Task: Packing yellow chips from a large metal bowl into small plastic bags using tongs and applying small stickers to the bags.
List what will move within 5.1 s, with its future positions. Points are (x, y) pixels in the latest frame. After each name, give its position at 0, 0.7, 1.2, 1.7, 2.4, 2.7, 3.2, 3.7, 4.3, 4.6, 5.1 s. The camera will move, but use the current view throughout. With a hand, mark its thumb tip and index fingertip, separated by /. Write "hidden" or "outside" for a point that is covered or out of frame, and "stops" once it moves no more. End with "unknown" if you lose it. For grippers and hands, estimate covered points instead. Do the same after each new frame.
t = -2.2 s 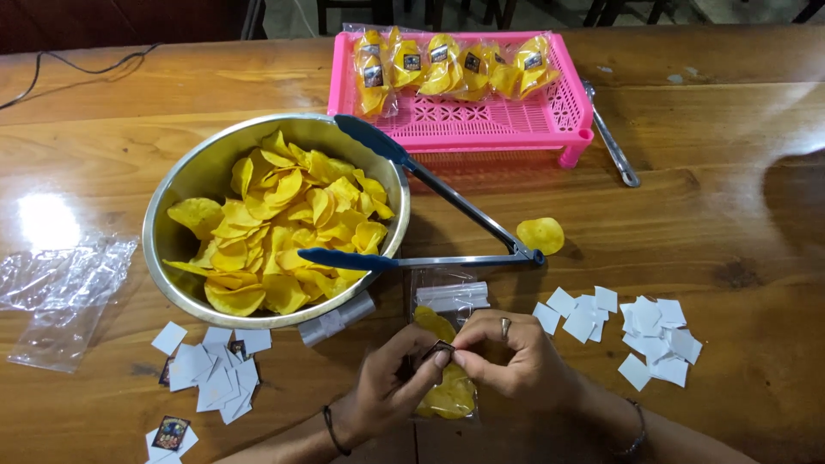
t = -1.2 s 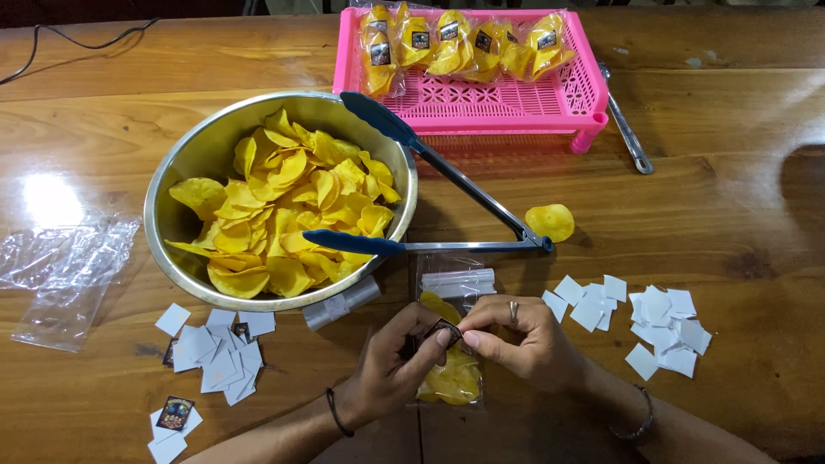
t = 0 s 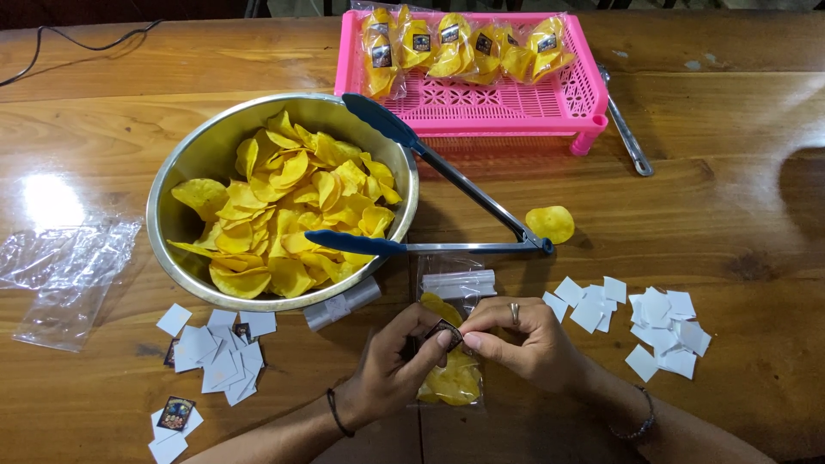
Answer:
small dark logo sticker: (446, 334) (446, 335) (449, 336) (460, 335) (451, 323) (445, 308) (449, 328) (457, 339) (477, 291) (514, 274) (447, 339)
white square sticker backing: hidden hidden hidden hidden (457, 337) (452, 317) (451, 318) (447, 331) (463, 332) (518, 365) (518, 365)
left hand: (447, 336)/(442, 343) (448, 337)/(443, 344) (449, 341)/(443, 340) (455, 349)/(457, 330) (446, 339)/(450, 336) (444, 328)/(445, 323) (452, 344)/(448, 305) (457, 351)/(443, 328) (457, 343)/(449, 322) (440, 326)/(436, 323) (421, 312)/(427, 309)
right hand: (467, 340)/(457, 337) (468, 339)/(458, 341) (468, 342)/(463, 342) (468, 345)/(463, 342) (477, 345)/(463, 333) (451, 351)/(457, 320) (464, 331)/(463, 321) (466, 339)/(466, 335) (476, 334)/(486, 297) (525, 296)/(528, 274) (491, 344)/(459, 337)

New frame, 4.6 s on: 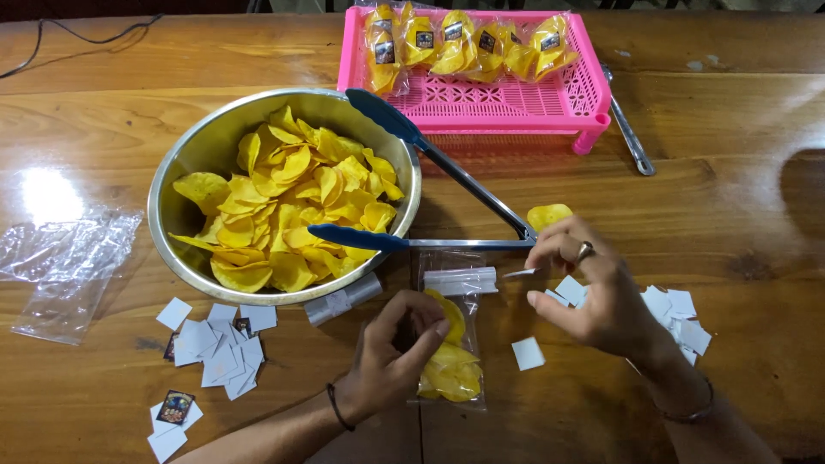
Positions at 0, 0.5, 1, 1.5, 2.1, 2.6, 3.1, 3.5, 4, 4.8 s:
small clear bag of chips: (451, 351) (451, 351) (451, 351) (452, 350) (457, 338) (457, 333) (457, 367) (455, 372) (447, 364) (463, 358)
small dark logo sticker: (518, 273) (450, 338) (451, 341) (454, 340) (457, 328) (458, 326) (460, 370) (458, 375) (451, 369) (469, 374)
left hand: (444, 324)/(439, 321) (424, 310)/(430, 308) (425, 307)/(431, 305) (450, 325)/(440, 307) (467, 363)/(461, 303) (440, 315)/(419, 289) (428, 302)/(412, 277) (434, 308)/(412, 273) (417, 304)/(431, 321) (425, 323)/(452, 308)
right hand: (529, 295)/(533, 273) (494, 343)/(462, 335) (492, 345)/(462, 341) (478, 358)/(456, 333) (472, 329)/(477, 312) (472, 308)/(475, 272) (469, 318)/(471, 295) (466, 334)/(455, 323) (497, 321)/(462, 298) (477, 336)/(470, 317)

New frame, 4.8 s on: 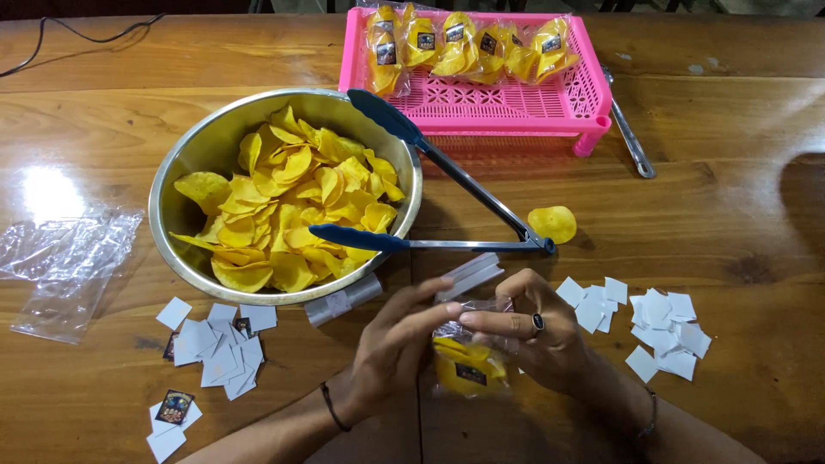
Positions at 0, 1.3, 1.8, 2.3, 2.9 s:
small clear bag of chips: (467, 356) (467, 337) (457, 327) (461, 318) (527, 106)
small dark logo sticker: (470, 374) (464, 324) (451, 317) (459, 310) (539, 90)
left hand: (427, 322)/(454, 308) (461, 382)/(454, 283) (463, 363)/(459, 300) (461, 359)/(453, 288) (475, 384)/(479, 374)
right hand: (478, 336)/(472, 317) (508, 286)/(482, 285) (475, 352)/(456, 298) (474, 364)/(456, 291) (525, 149)/(531, 78)

